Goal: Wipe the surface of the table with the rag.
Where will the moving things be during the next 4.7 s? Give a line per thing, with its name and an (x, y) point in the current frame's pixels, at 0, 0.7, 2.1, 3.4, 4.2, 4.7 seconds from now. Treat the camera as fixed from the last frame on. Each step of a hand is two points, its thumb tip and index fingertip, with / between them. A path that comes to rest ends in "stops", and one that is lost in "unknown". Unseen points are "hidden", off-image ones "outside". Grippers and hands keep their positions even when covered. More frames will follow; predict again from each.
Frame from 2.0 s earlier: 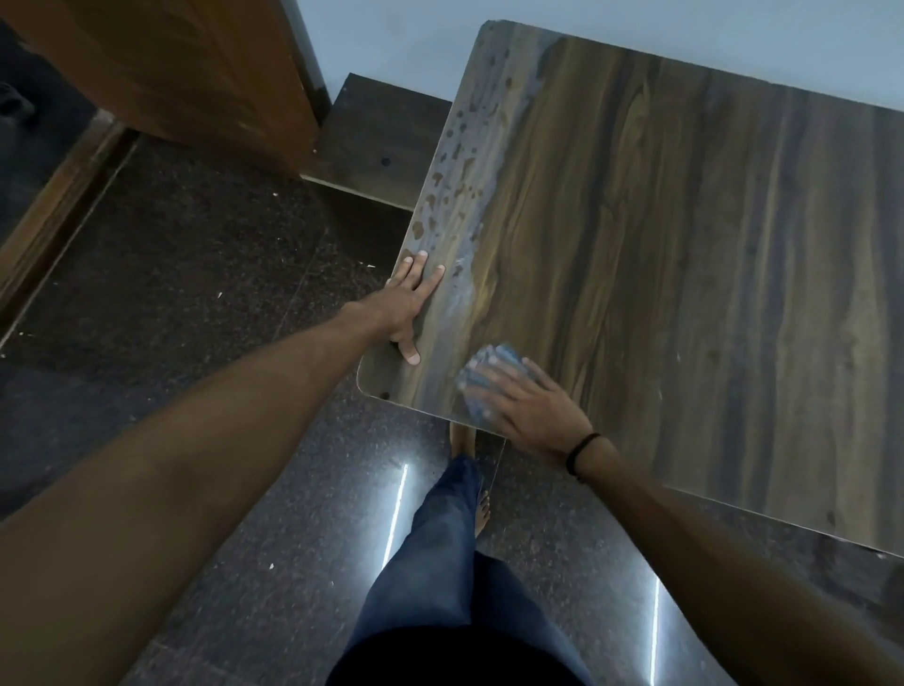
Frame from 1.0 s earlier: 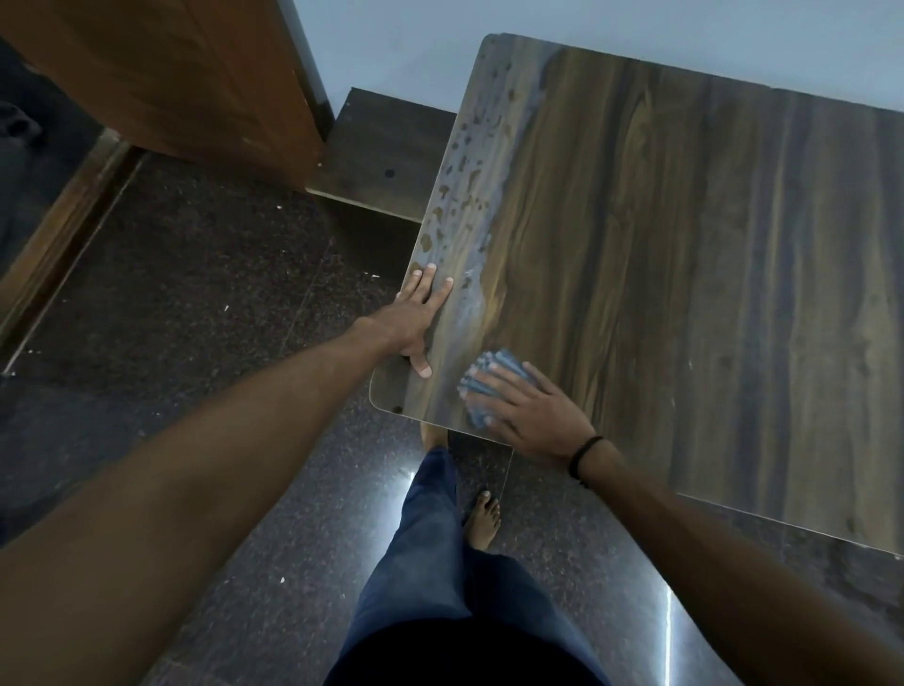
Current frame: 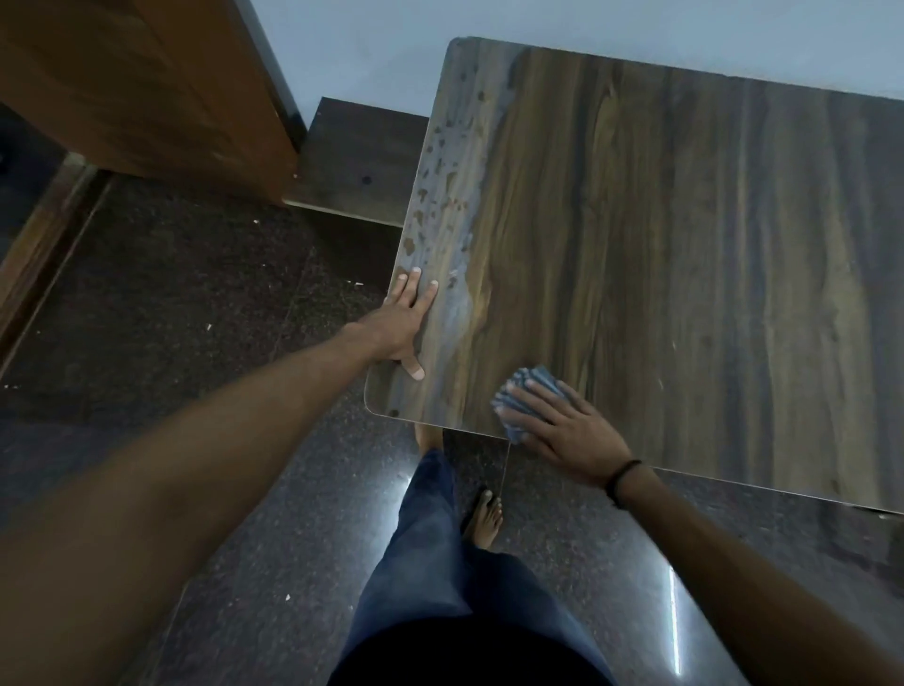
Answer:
blue checkered rag: (531, 403) (715, 403) (464, 354) (470, 230) (499, 184) (491, 134)
left hand: (414, 382)/(426, 281) (412, 382)/(425, 280) (397, 371)/(426, 272) (415, 333)/(414, 233) (437, 257)/(427, 175) (437, 218)/(441, 136)
right hand: (528, 431)/(507, 401) (681, 402)/(700, 378) (457, 381)/(435, 353) (457, 251)/(446, 222) (487, 199)/(478, 175) (475, 148)/(470, 123)

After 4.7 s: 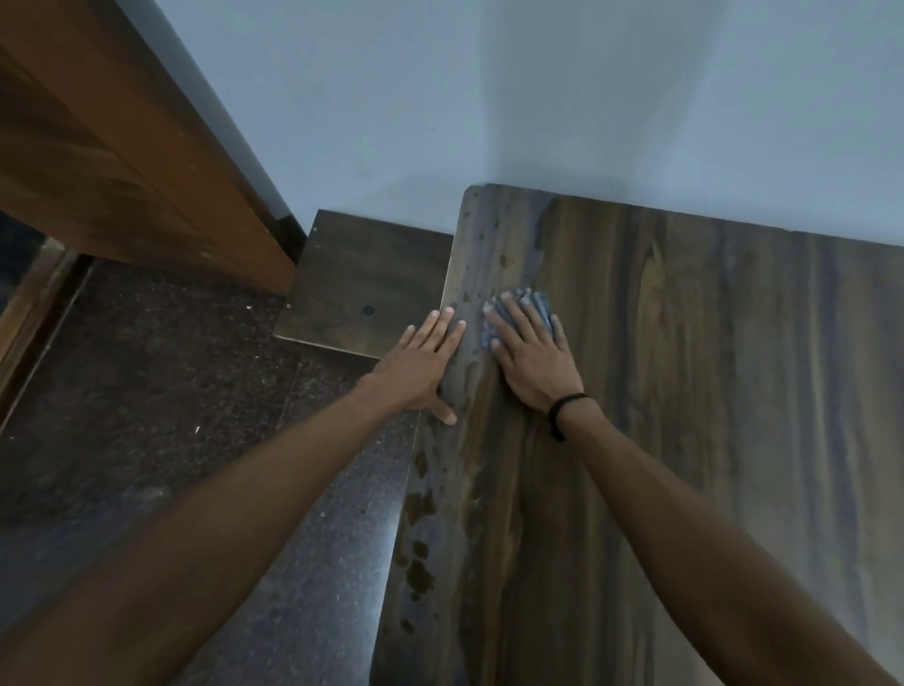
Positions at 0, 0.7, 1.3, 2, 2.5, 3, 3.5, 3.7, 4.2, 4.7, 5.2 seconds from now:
blue checkered rag: (518, 321) (527, 288) (551, 238) (556, 213) (545, 217) (523, 204) (529, 214) (499, 222) (521, 210) (506, 219) (522, 242)
left hand: (455, 421)/(458, 317) (472, 329)/(472, 240) (464, 332)/(473, 236) (463, 333)/(473, 235) (464, 332)/(474, 234) (465, 334)/(474, 236) (463, 352)/(469, 262) (456, 377)/(463, 275) (455, 373)/(464, 272) (454, 376)/(462, 274) (448, 389)/(446, 291)
right hand: (499, 338)/(493, 304) (512, 305)/(505, 273) (526, 250)/(527, 221) (533, 227)/(533, 199) (532, 231)/(524, 203) (505, 218)/(498, 189) (517, 227)/(509, 198) (488, 238)/(479, 208) (505, 225)/(499, 194) (492, 233)/(485, 202) (503, 256)/(501, 224)

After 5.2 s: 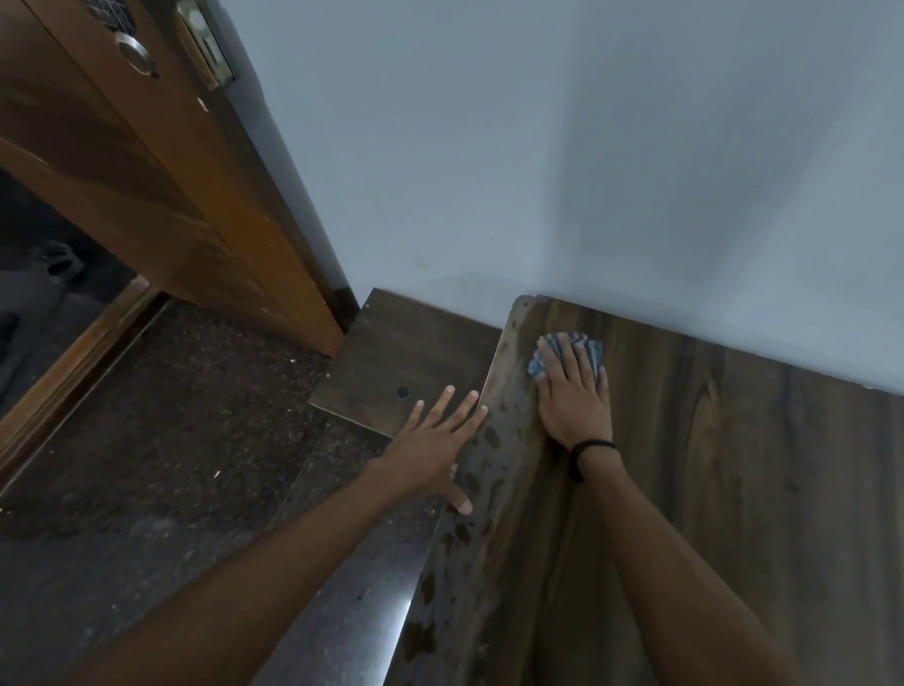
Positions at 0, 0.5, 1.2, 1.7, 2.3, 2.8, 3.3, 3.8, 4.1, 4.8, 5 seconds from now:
blue checkered rag: (566, 362) (540, 431) (539, 498) (509, 504) (524, 562) outside outside outside outside outside outside
left hand: (470, 510)/(482, 402) (455, 520)/(480, 414) (445, 538)/(474, 430) (440, 544)/(471, 434) (422, 600)/(455, 477) (405, 668)/(448, 537) outside/(435, 551) outside/(434, 584) outside/(430, 609) outside/(416, 656) outside/(414, 657)
right hand: (546, 373)/(547, 340) (523, 450)/(518, 412) (519, 518)/(517, 474) (486, 527)/(485, 482) (497, 581)/(500, 531) outside outside/(481, 646) outside outside outside outside

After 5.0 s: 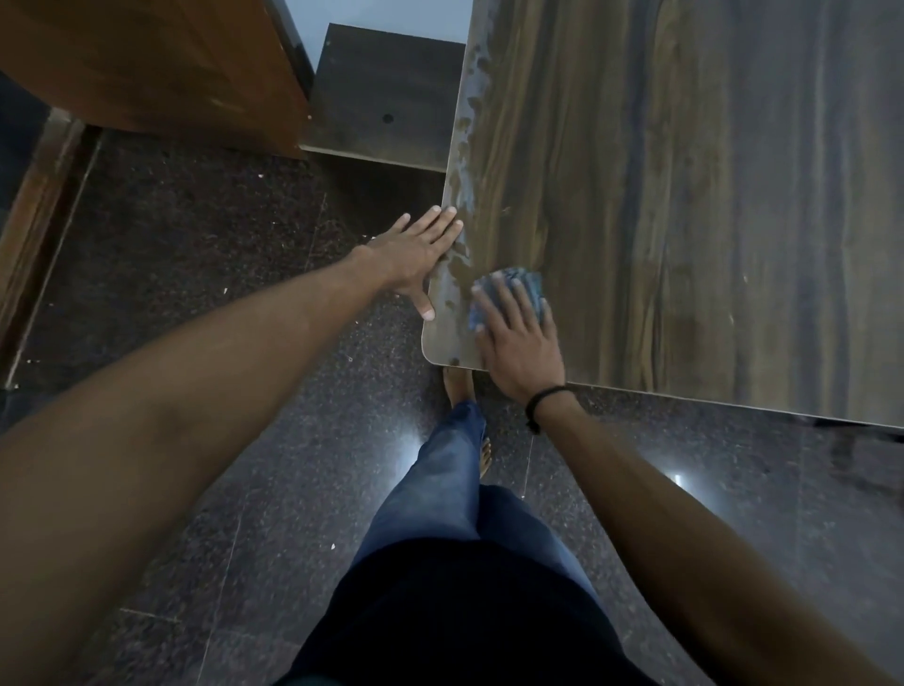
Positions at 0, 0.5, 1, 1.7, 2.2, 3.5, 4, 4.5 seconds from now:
blue checkered rag: (507, 303) (496, 335) (507, 315) (595, 335) (515, 288) (462, 348) (458, 310) (463, 274)
left hand: (432, 323)/(455, 218) (432, 323)/(446, 219) (434, 321)/(413, 226) (439, 336)/(405, 258) (464, 380)/(465, 339) (489, 364)/(459, 327) (485, 321)/(455, 283) (491, 285)/(464, 240)
right hand: (482, 325)/(479, 287) (487, 363)/(471, 329) (483, 336)/(485, 296) (568, 345)/(588, 311) (504, 316)/(488, 279) (568, 262)/(572, 216) (554, 275)/(555, 218) (543, 290)/(554, 216)

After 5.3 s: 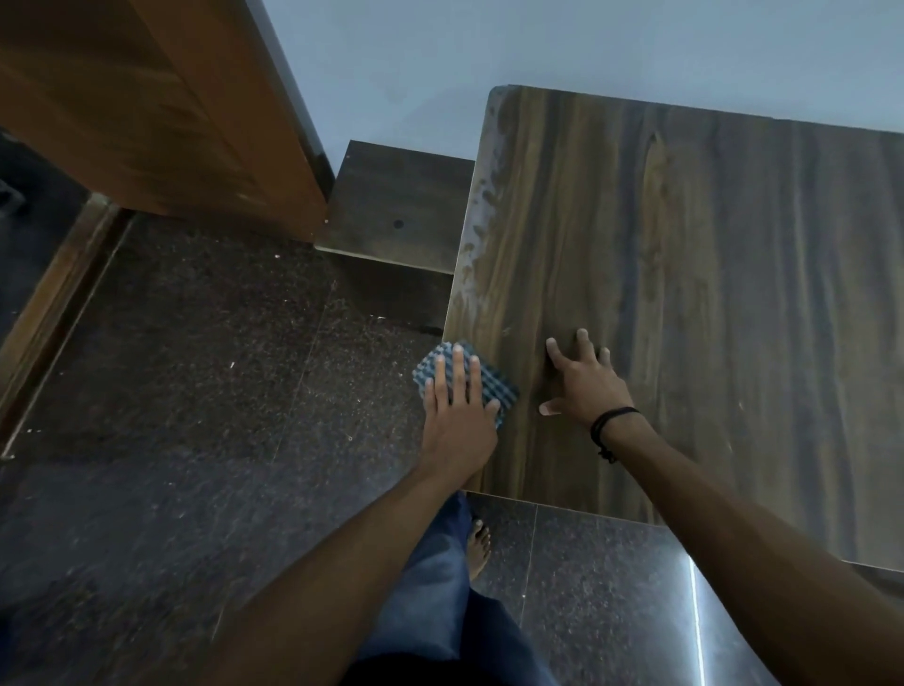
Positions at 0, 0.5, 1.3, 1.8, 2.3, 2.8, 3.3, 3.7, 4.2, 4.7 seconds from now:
blue checkered rag: (463, 383) (469, 343) (486, 252) (494, 203) (498, 171) (504, 141) (513, 91) (506, 163) (510, 148) (478, 316)
left hand: (489, 397)/(463, 359) (493, 356)/(470, 315) (510, 269)/(493, 233) (518, 216)/(500, 184) (521, 180)/(503, 149) (526, 148)/(505, 118) (539, 95)/(516, 74) (527, 174)/(510, 142) (533, 157)/(515, 131) (504, 329)/(479, 294)
right hand: (546, 412)/(553, 339) (548, 349)/(554, 287) (551, 348)/(552, 289) (540, 305)/(549, 241) (540, 300)/(548, 235) (538, 302)/(548, 240) (540, 300)/(546, 238) (540, 297)/(548, 234) (543, 300)/(550, 237) (573, 322)/(573, 259)

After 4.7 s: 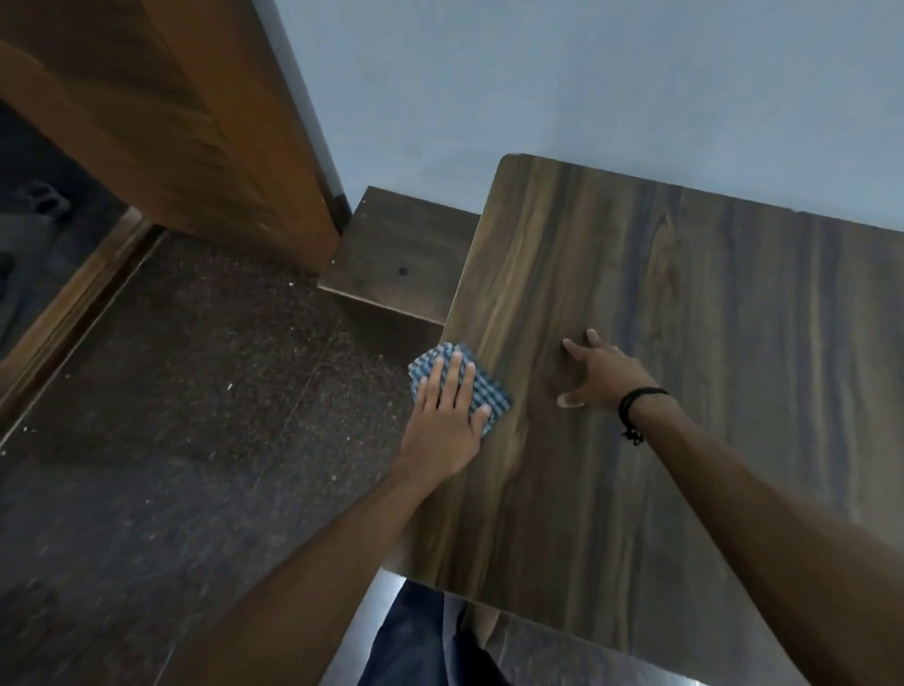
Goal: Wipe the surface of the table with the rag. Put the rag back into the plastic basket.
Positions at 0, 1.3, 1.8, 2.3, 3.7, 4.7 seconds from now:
blue checkered rag: (458, 386) (452, 461) (423, 526) (453, 488) (661, 376) hidden
left hand: (482, 404)/(462, 363) (481, 488)/(461, 438) (458, 539)/(428, 490) (486, 504)/(460, 457) (650, 349)/(623, 325) unknown
right hand: (558, 404)/(566, 335) (603, 520)/(618, 430) (653, 539)/(686, 459) (659, 540)/(690, 468) (736, 377)/(740, 367) unknown

